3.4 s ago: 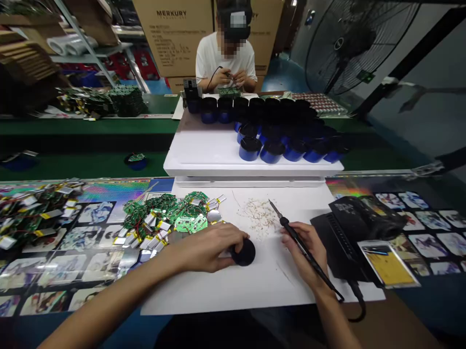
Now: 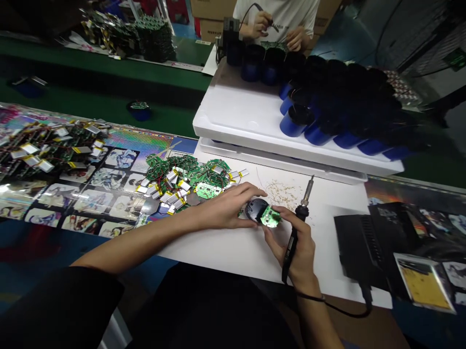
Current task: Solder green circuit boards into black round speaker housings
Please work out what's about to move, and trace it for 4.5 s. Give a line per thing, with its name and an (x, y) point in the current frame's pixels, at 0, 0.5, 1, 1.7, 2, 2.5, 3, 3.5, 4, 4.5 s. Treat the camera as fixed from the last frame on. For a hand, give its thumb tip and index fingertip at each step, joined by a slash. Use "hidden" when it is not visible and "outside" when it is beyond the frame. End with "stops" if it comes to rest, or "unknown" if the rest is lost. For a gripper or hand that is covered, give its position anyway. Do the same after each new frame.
black soldering iron: (295, 236) (278, 232) (295, 236) (289, 234) (291, 234) (292, 229) (291, 227) (289, 228) (329, 239) hidden
green circuit board with battery: (270, 217) (258, 215) (259, 212) (257, 213) (257, 213) (257, 214) (257, 214) stops
left hand: (257, 224)/(268, 200) (256, 207)/(260, 203) (262, 214)/(258, 211) (263, 212)/(259, 212) (262, 215)/(260, 214) (260, 214)/(262, 210) (260, 212)/(260, 212) (258, 211)/(256, 213) (254, 212)/(254, 216) (252, 211)/(253, 216)
right hand: (265, 228)/(282, 213) (258, 224)/(261, 210) (268, 223)/(278, 213) (265, 220)/(274, 212) (265, 220)/(275, 213) (267, 217)/(276, 208) (267, 216)/(276, 207) (267, 219)/(274, 210) (325, 230)/(327, 208) unknown

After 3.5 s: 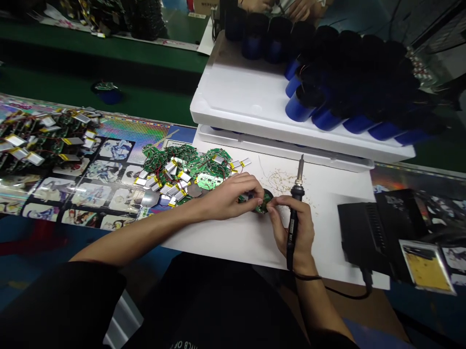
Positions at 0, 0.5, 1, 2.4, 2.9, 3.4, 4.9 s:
black soldering iron: (294, 218) (337, 229) hidden (326, 236) (336, 219) (292, 221) (330, 268)
right hand: (271, 209)/(279, 200) (333, 219)/(335, 197) unknown

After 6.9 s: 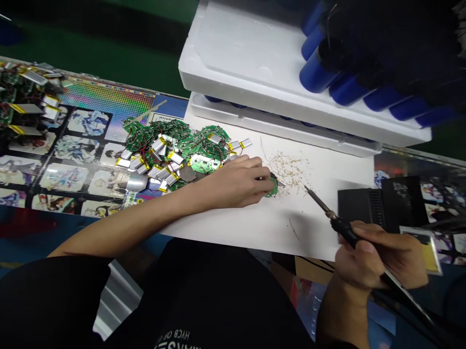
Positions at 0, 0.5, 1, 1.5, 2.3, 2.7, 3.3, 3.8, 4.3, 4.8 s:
black soldering iron: (362, 248) (324, 196) (329, 200) (327, 204) (325, 201) (323, 199) (329, 212) (327, 216) (331, 230) (319, 202)
round black and blue speaker housing: (270, 184) (274, 183) (278, 184) (262, 192) (155, 51) (146, 41) outside stops
green circuit board with battery: (271, 187) (275, 186) (278, 187) (273, 196) (163, 50) (156, 41) outside stops
round black and blue speaker housing: hidden outside outside outside outside outside (272, 168) (266, 196) stops
green circuit board with battery: hidden hidden hidden hidden hidden hidden hidden hidden (208, 117) (282, 162)
left hand: (265, 189)/(262, 191) (266, 190)/(263, 193) (265, 192)/(264, 193) (254, 208)/(262, 184) (173, 56)/(150, 33) outside (262, 181)/(258, 163) (206, 133)/(205, 132) (210, 107)/(203, 106) (291, 164)/(278, 149)
right hand: (353, 230)/(346, 230) (316, 186)/(318, 182) (320, 189)/(321, 184) (314, 191)/(322, 185) unknown

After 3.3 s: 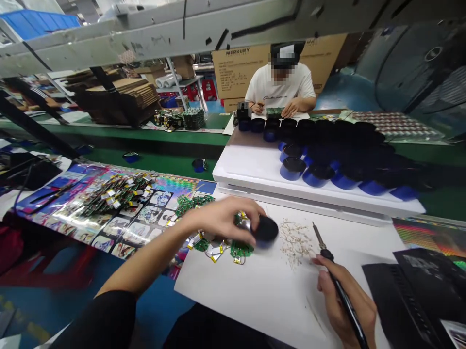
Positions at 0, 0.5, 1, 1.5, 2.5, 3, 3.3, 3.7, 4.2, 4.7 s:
black soldering iron: (339, 286) (339, 293) (341, 309) (303, 264) (340, 298) (314, 288) (291, 283) (298, 282) (303, 274) (298, 275)
round black and blue speaker housing: (265, 232) (271, 260) (271, 260) (271, 260) (271, 262) (270, 254) (268, 256) (269, 257) (267, 256) (264, 255)
green circuit board with battery: hidden hidden (225, 198) (271, 227) (307, 265) (287, 266) (267, 263) (267, 261) (264, 260) (261, 259)
left hand: (257, 241)/(253, 227) (225, 205)/(225, 203) (226, 194)/(223, 192) (275, 229)/(268, 218) (259, 263)/(286, 267) (270, 254)/(270, 257) (273, 254)/(267, 255) (269, 256)/(267, 257) (268, 258)/(266, 258) (266, 251)/(263, 252)
right hand: (320, 273)/(316, 259) (320, 272)/(317, 261) (310, 282)/(312, 274) (271, 245)/(287, 236) (298, 278)/(320, 265) (285, 276)/(294, 259) (269, 272)/(270, 258) (273, 271)/(276, 258) (274, 256)/(285, 253) (269, 257)/(281, 254)

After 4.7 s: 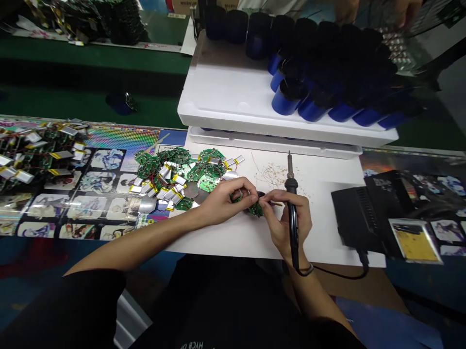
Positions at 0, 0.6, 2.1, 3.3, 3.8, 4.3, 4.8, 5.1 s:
black soldering iron: (293, 213) (288, 219) (324, 233) (332, 237) (323, 229) (289, 215) (291, 211) (291, 210)
green circuit board with battery: (254, 207) (255, 208) (260, 206) (260, 206) (260, 206) (262, 205) stops
left hand: (259, 198)/(255, 200) (258, 202)/(256, 204) (253, 206)/(252, 211) (253, 206)/(253, 211) (253, 206)/(252, 210) (257, 208)/(256, 208) (259, 209)/(260, 208) (255, 206)/(259, 207)
right hand: (261, 202)/(276, 198) (265, 211)/(270, 205) (303, 225)/(302, 220) (313, 226)/(313, 220) (306, 218)/(303, 204) (263, 217)/(269, 199) (266, 214)/(269, 195) (267, 213)/(270, 193)

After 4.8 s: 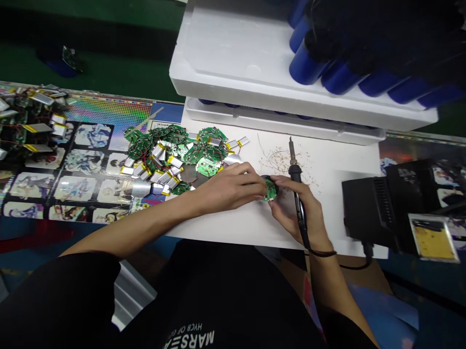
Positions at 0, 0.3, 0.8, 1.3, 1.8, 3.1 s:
black soldering iron: (299, 201) (299, 200) (354, 219) (333, 260) (326, 258) (364, 218)
right hand: (270, 203)/(276, 182) (272, 201)/(277, 180) (362, 225)/(355, 203) (311, 236)/(312, 236) (303, 233)/(302, 236) (341, 191)/(350, 190)

